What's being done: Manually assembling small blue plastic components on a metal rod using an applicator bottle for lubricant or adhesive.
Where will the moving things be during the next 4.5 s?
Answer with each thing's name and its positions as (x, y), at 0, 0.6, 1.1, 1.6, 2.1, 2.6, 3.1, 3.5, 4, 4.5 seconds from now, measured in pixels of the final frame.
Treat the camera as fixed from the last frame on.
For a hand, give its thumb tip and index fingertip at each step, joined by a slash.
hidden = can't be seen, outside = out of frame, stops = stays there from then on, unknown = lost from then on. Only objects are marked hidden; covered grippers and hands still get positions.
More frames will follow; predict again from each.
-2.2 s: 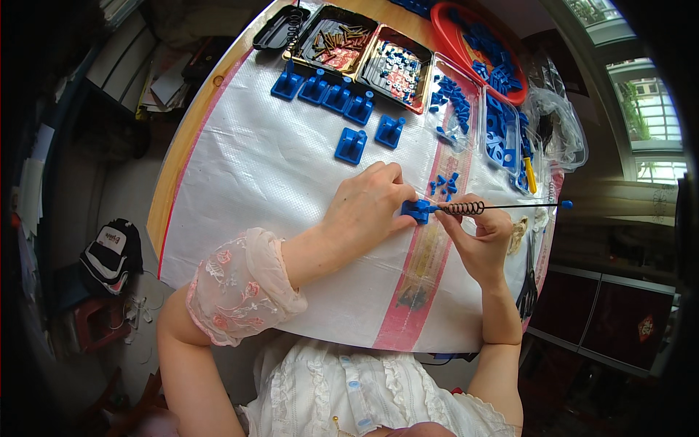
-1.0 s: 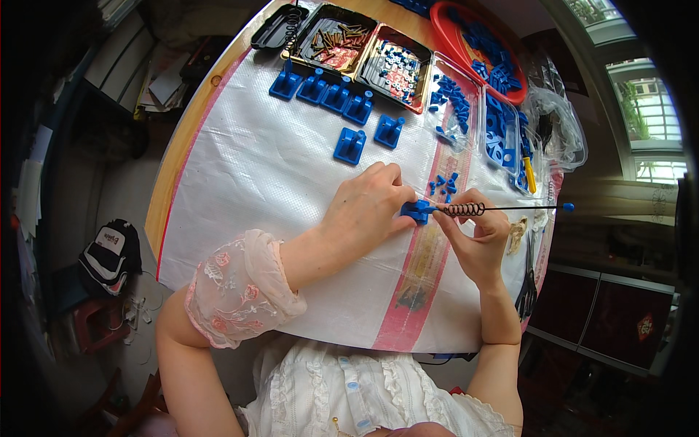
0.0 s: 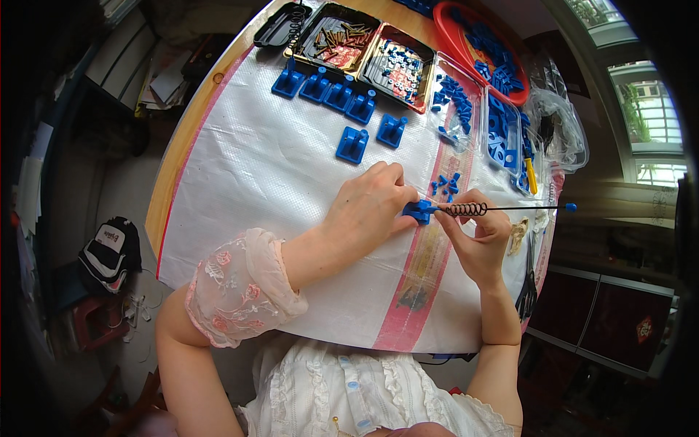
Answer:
black coiled antenna rod with blue plastic base: (466, 209) (467, 209) (466, 209) (466, 209) (466, 208) (461, 206) (453, 201) (451, 200) (466, 196) (492, 196)
left hand: (408, 220)/(415, 200) (409, 221)/(415, 201) (410, 220)/(415, 201) (409, 220)/(415, 201) (410, 220)/(415, 200) (409, 219)/(415, 199) (407, 223)/(414, 194) (406, 220)/(416, 198) (413, 226)/(423, 200) (430, 241)/(448, 212)

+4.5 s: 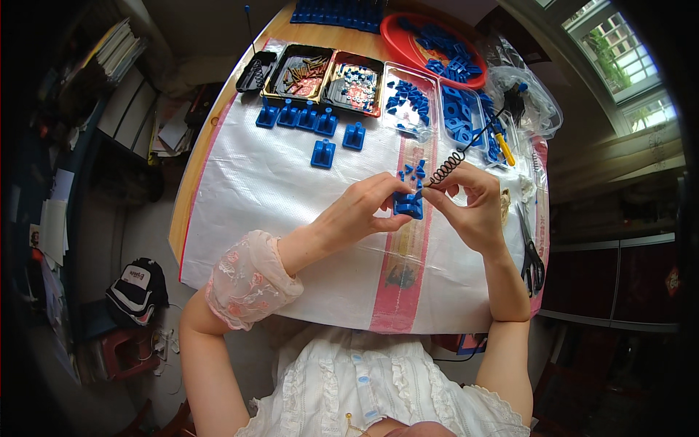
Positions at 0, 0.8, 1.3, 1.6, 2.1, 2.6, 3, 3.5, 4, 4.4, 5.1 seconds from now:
black coiled antenna rod with blue plastic base: (447, 167) (504, 132) (526, 118) (526, 114) (527, 115) (524, 117) (525, 115) (525, 149) (515, 219) (496, 235) (479, 244)
left hand: (404, 222)/(413, 192) (440, 203)/(443, 176) (461, 178)/(468, 162) (459, 166)/(472, 157) (447, 157)/(476, 162) (456, 163)/(480, 176) (454, 163)/(478, 176) (454, 189)/(464, 167) (439, 230)/(445, 203) (428, 239)/(441, 218) (423, 242)/(426, 234)
right hand: (427, 193)/(434, 192) (479, 163)/(480, 157) (501, 147)/(503, 149) (504, 144)/(506, 147) (500, 146)/(501, 145) (496, 147)/(499, 150) (495, 149)/(498, 151) (499, 172)/(499, 169) (475, 225)/(478, 216) (458, 236)/(462, 227) (438, 245)/(444, 240)

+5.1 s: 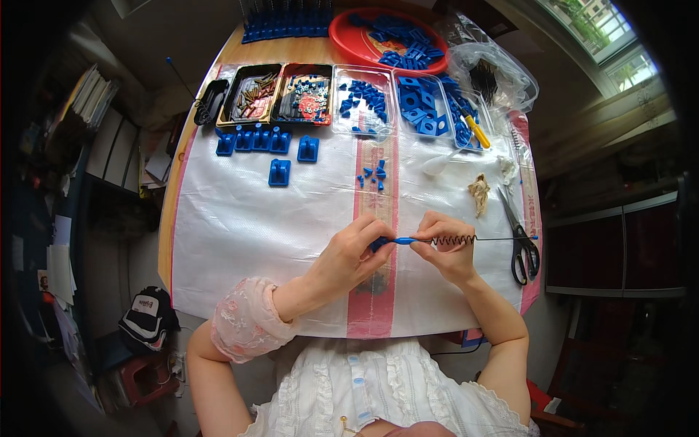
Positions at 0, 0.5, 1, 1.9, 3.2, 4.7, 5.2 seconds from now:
black coiled antenna rod with blue plastic base: (451, 240) (435, 233) (435, 235) (434, 236) (438, 226) stops
left hand: (390, 246)/(392, 238) (388, 245)/(384, 248) (388, 247)/(383, 249) (387, 247)/(381, 250) (383, 260)/(386, 226) (378, 246)/(389, 240) (378, 257)/(389, 240)
right hand: (409, 247)/(413, 241) (399, 243)/(401, 243) (398, 245)/(400, 245) (396, 247)/(397, 246) (405, 234)/(407, 239) (401, 236)/(406, 240) (397, 240)/(399, 240)

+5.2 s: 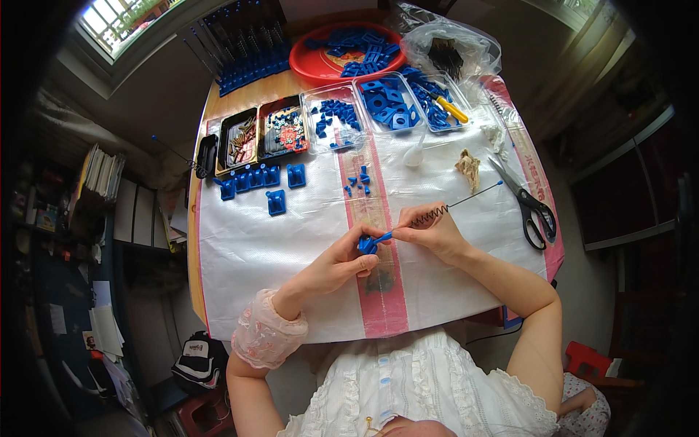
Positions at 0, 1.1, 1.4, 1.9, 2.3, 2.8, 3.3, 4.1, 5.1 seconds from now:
black coiled antenna rod with blue plastic base: (427, 216) (425, 233) stops
left hand: (378, 257)/(387, 238) (378, 245)/(378, 246) (379, 246)/(377, 246) (380, 247)/(379, 245) (378, 245)/(378, 241) (379, 250)/(378, 242) (379, 251)/(379, 242) (375, 248)/(377, 240) (361, 261)/(379, 240)

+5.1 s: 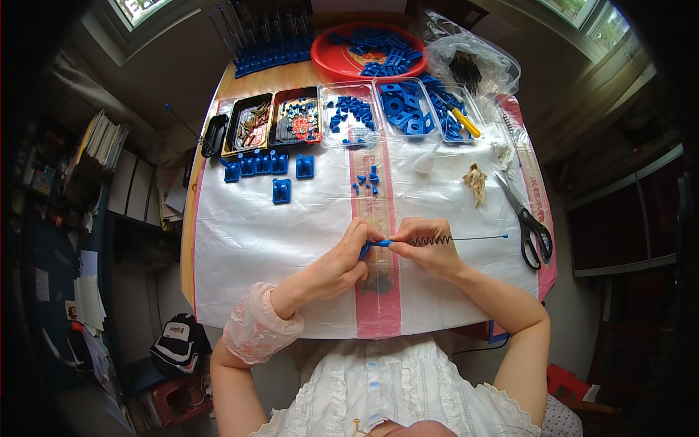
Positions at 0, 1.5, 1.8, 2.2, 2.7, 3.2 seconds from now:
left hand: (360, 260)/(381, 241) (378, 247)/(377, 241) stops

